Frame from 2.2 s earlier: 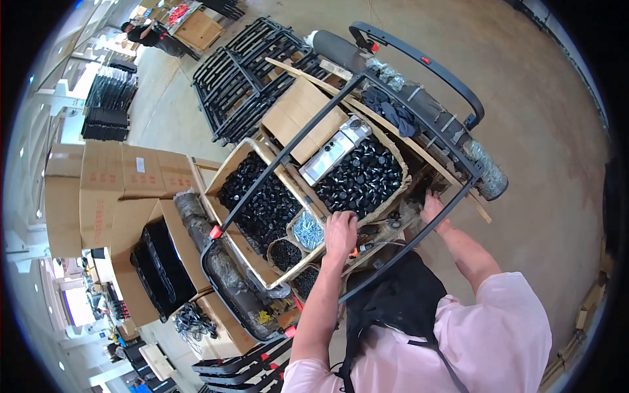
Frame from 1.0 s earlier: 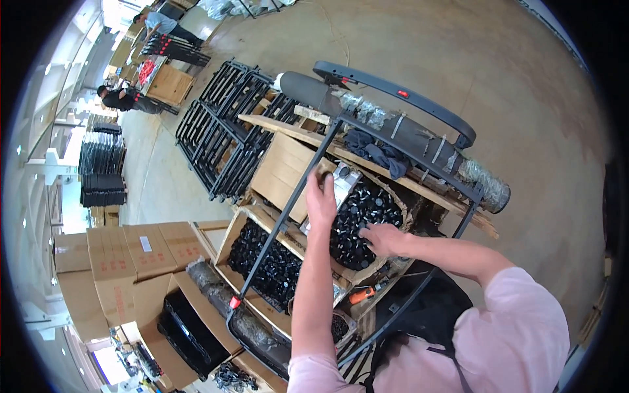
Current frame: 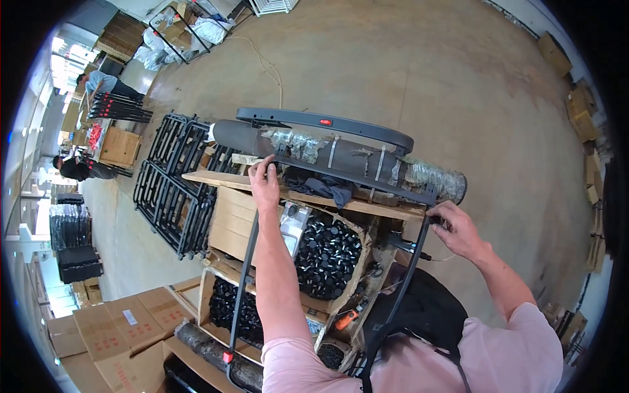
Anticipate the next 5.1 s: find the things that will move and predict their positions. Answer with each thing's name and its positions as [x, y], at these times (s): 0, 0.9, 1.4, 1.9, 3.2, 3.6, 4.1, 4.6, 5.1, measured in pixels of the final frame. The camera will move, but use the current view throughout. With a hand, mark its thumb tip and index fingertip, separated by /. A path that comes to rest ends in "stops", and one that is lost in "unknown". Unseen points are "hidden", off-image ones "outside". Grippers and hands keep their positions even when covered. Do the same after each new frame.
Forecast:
black plastic end cap: [435, 219] [442, 210] [434, 211] [434, 202] [437, 206] [434, 208] [439, 208] hidden hidden
left hand: [270, 168]/[268, 156] [266, 166]/[266, 155] [269, 164]/[267, 154] [272, 163]/[267, 155] [273, 162]/[267, 154] [274, 161]/[266, 153] [275, 161]/[268, 154] [282, 158]/[254, 148] [255, 169]/[231, 170]
right hand: [437, 230]/[432, 216] [445, 219]/[441, 206] [438, 222]/[436, 209] [430, 207]/[436, 198] [432, 213]/[440, 200] [434, 217]/[445, 202] [438, 215]/[446, 202] [433, 204]/[453, 209] [433, 205]/[453, 209]

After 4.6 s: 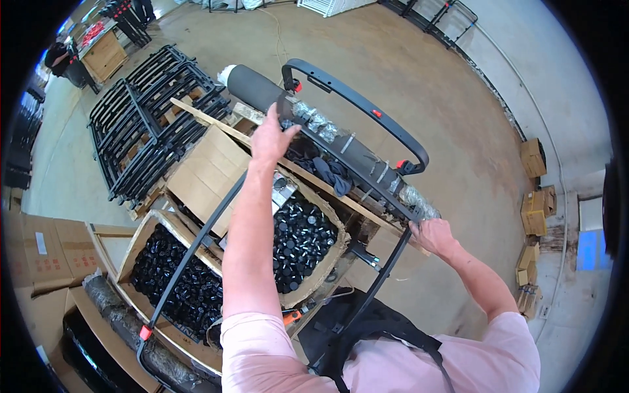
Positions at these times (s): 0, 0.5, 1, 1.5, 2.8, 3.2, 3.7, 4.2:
left hand: [296, 128]/[271, 106] [264, 125]/[237, 115] [240, 130]/[226, 126] [294, 126]/[283, 117] [296, 128]/[273, 126] [287, 126]/[279, 118] [289, 132]/[280, 120] [295, 131]/[263, 114]
right hand: [413, 225]/[426, 235] [412, 225]/[426, 235] [410, 226]/[424, 235] [408, 228]/[420, 230] [417, 246]/[423, 233] [414, 236]/[424, 224] [410, 236]/[425, 232] [415, 252]/[427, 242]

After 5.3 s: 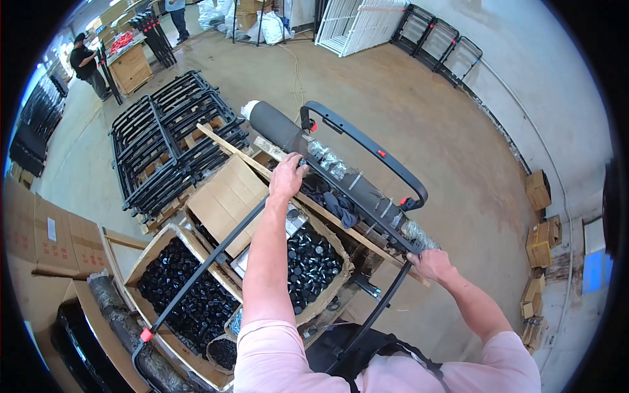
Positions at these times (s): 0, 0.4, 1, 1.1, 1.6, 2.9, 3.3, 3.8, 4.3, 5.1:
left hand: [307, 166]/[302, 156] [308, 164]/[297, 150] [212, 376]/[208, 372] outside outside outside outside outside outside outside
right hand: [412, 258]/[427, 263] [412, 259]/[425, 260] [407, 246]/[417, 241] [403, 248]/[412, 240] [399, 272]/[406, 258] outside [154, 366]/[159, 375] [187, 362]/[191, 372] outside outside

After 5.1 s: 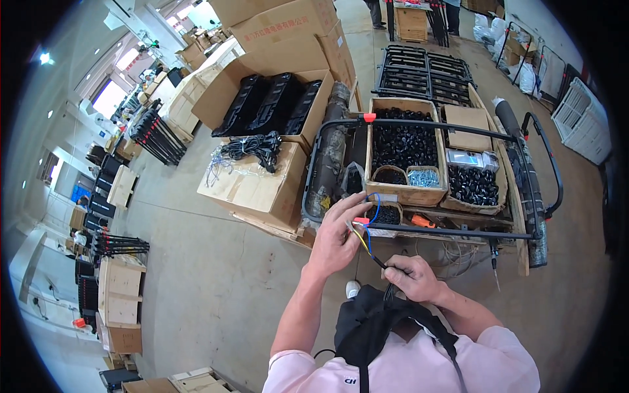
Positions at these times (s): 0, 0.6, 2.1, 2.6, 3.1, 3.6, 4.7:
black power cord with colored wire ends: [385, 267] [355, 258] [352, 264] [349, 256] [340, 260] [335, 256] [344, 256]
left hand: [360, 229]/[364, 204] [334, 234]/[333, 210] [324, 243]/[333, 244] [327, 235]/[336, 235] stops
right hand: [387, 273]/[387, 274] [354, 264]/[357, 264] [350, 266]/[351, 275] [347, 256]/[348, 265] [341, 256]/[341, 264] [336, 257]/[335, 264] [340, 261]/[338, 269]

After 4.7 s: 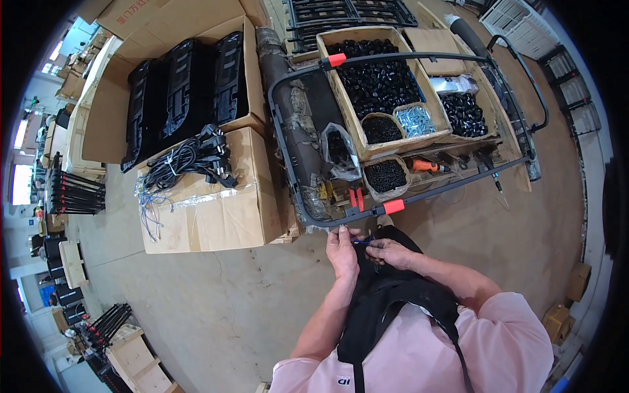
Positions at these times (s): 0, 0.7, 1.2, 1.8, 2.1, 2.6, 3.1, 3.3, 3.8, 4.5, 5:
black power cord with colored wire ends: [370, 244] [346, 241] [349, 246] [340, 241] [335, 231] [329, 205] [323, 207] [328, 211] stops
left hand: [342, 228]/[346, 229] [322, 255]/[319, 252] [357, 264]/[357, 263] [343, 268]/[346, 265] [337, 248]/[338, 243] [337, 227]/[344, 227] [338, 227]/[343, 227] [337, 228]/[343, 228] [340, 229]/[346, 229] [339, 227]/[345, 226] [337, 225]/[342, 227]
right hand: [366, 250]/[367, 259] [348, 244]/[349, 251] [355, 239]/[354, 236] [332, 189]/[336, 197] [325, 151]/[325, 163] [312, 184]/[317, 183] [306, 187]/[309, 183] [331, 161]/[331, 161] [335, 166]/[334, 164] [336, 157]/[335, 154] [384, 229]/[382, 231]

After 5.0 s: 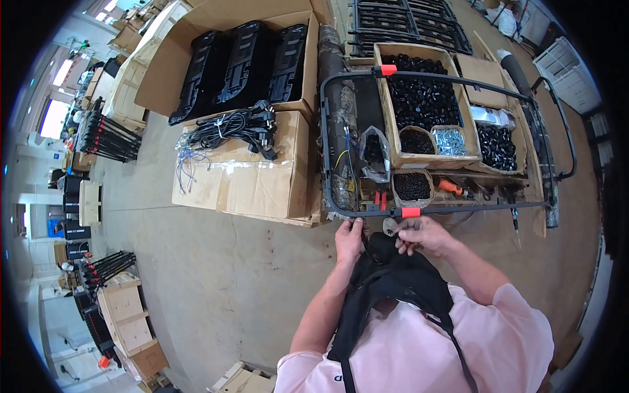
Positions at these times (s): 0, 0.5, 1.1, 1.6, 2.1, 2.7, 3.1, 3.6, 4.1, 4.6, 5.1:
black power cord with colored wire ends: [356, 203] [357, 208] [360, 222] [350, 227] [352, 229] [351, 232] [350, 234] [359, 229] [360, 223] [357, 219] [348, 217]
small black cord clip: [398, 231] [362, 221] [356, 225] [351, 229] [354, 233] [352, 234] [349, 238] [349, 235] [355, 226] [355, 220] [349, 220]
red-handled pliers: [380, 198] [380, 198] [380, 198] hidden hidden hidden hidden [380, 195] [383, 246] [369, 238] [364, 241]
left hand: [358, 218]/[363, 222] [357, 216]/[359, 219] [360, 228]/[365, 233] [355, 232]/[357, 230] [356, 235]/[361, 232] [354, 234]/[360, 232] [350, 238]/[355, 237] [354, 243]/[359, 245] [359, 229]/[365, 231] [357, 222]/[362, 227] [352, 223]/[357, 227]
right hand: [400, 231]/[397, 232] [365, 217]/[359, 220] [364, 226]/[360, 219] [361, 230]/[355, 225] [359, 232]/[354, 227] [356, 233]/[353, 230] [356, 243]/[352, 234] [379, 197]/[385, 195] [381, 256]/[387, 251] [378, 256]/[383, 231] [378, 259]/[381, 228]

